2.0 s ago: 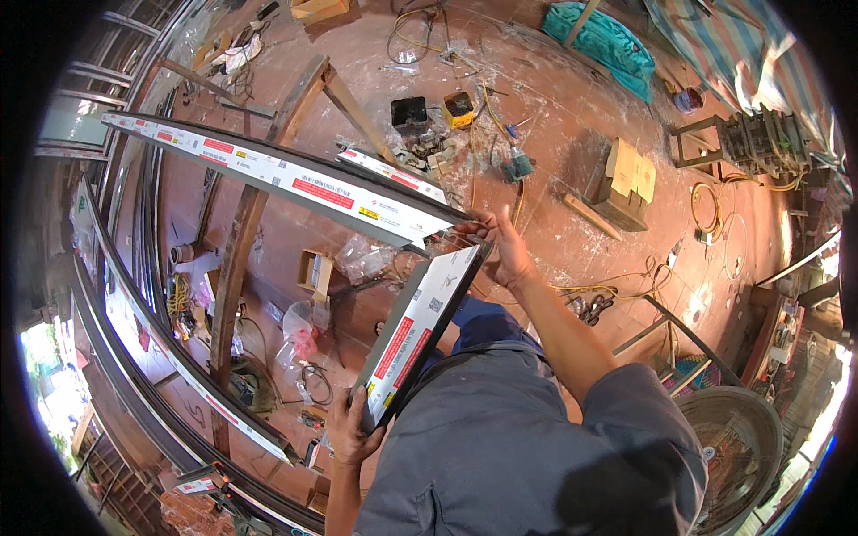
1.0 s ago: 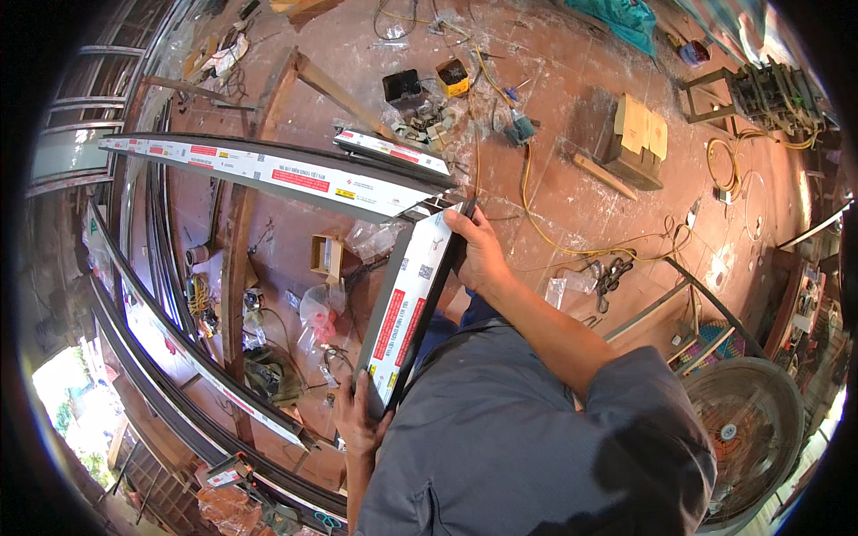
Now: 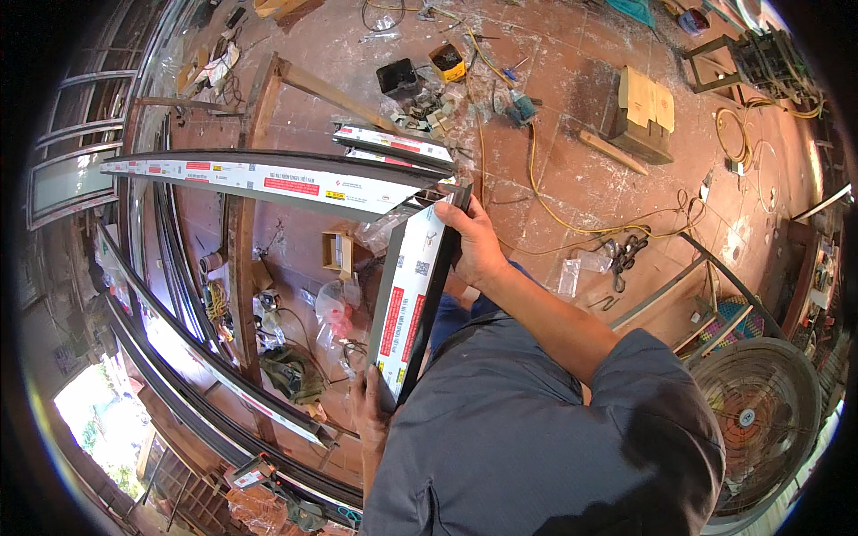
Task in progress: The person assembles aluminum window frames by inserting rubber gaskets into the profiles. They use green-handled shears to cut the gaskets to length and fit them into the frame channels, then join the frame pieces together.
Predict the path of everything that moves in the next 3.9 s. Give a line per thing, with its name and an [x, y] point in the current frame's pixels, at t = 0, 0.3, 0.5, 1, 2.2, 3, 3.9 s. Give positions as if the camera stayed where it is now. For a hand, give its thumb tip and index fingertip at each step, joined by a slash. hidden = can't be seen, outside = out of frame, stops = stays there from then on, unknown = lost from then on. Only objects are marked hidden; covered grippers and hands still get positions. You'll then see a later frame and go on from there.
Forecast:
left hand: [398, 396]/[370, 367] [394, 393]/[370, 367] [403, 394]/[370, 367] [394, 397]/[371, 372] [417, 400]/[377, 367] [373, 171]/[356, 148] [375, 166]/[363, 151]

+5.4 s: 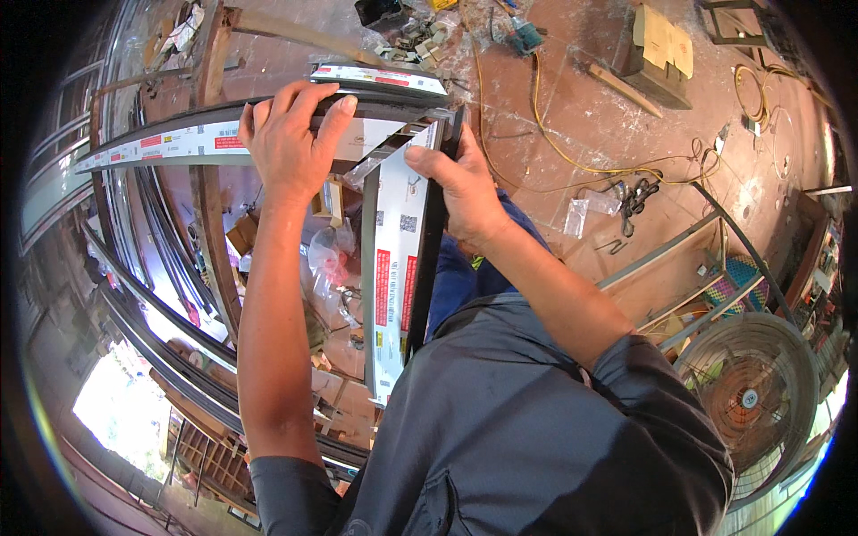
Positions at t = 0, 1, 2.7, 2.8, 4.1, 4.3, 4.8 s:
short mitered aluminum profile with white film: [401, 256] [386, 257] [395, 240] [395, 239] [351, 321] [359, 330] [369, 258]
long mitered aluminum profile with white film: [225, 137] [205, 137] [190, 151] [192, 150] [191, 155] [185, 158] [173, 162]
left hand: [353, 104]/[332, 91] [347, 105]/[332, 93] [417, 249]/[348, 193] [416, 248]/[348, 193] [405, 247]/[337, 204] [406, 246]/[338, 203] [398, 264]/[331, 205]
right hand: [409, 153]/[420, 121] [392, 150]/[404, 123] [368, 93]/[384, 88] [351, 101]/[368, 93] [320, 148]/[343, 110] [362, 117]/[375, 104] [377, 188]/[395, 168]

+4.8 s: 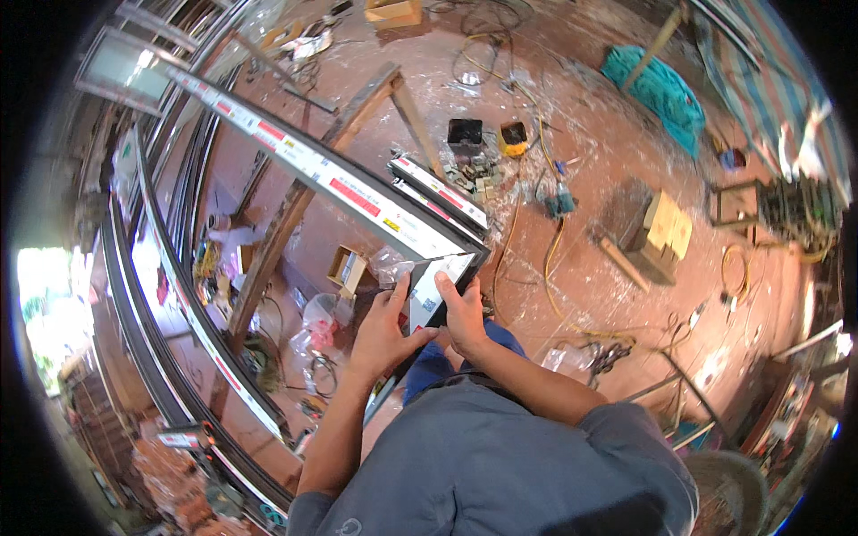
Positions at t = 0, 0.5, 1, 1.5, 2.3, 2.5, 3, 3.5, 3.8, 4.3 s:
short mitered aluminum profile with white film: [413, 322] [398, 336] [390, 334] [381, 363] [346, 385] [345, 386] [326, 406] [316, 416] stops
long mitered aluminum profile with white film: [315, 166] [315, 168] [315, 167] [280, 172] [216, 234] [208, 240] [200, 301] [178, 342] [177, 369] [182, 381]
long mitered aluminum profile with white film: [184, 301] [184, 301] [184, 301] [184, 301] [184, 301] [184, 301] [184, 301] [184, 301] [210, 348] [212, 345]
left hand: [435, 333]/[407, 272] [420, 204]/[386, 201] [422, 194]/[403, 176] [317, 457]/[327, 454] [302, 440]/[303, 429] [302, 440]/[305, 433] [295, 440]/[294, 436] [295, 437]/[298, 433] stops
right hand: [442, 276]/[452, 269] [433, 281]/[447, 276] [429, 279]/[443, 274] [440, 267]/[429, 264] [413, 285]/[417, 299] [415, 285]/[421, 304] [376, 348]/[404, 353] [276, 427]/[260, 430] [282, 419]/[268, 422] [281, 415]/[267, 421]

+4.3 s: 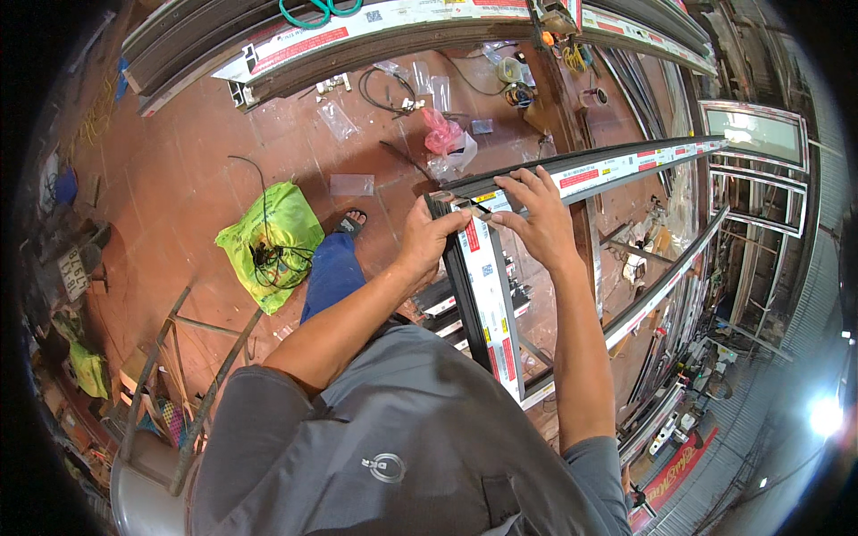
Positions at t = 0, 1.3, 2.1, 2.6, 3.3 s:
long mitered aluminum profile with white film: [666, 277] [633, 291] [635, 278] [627, 286] [629, 269]

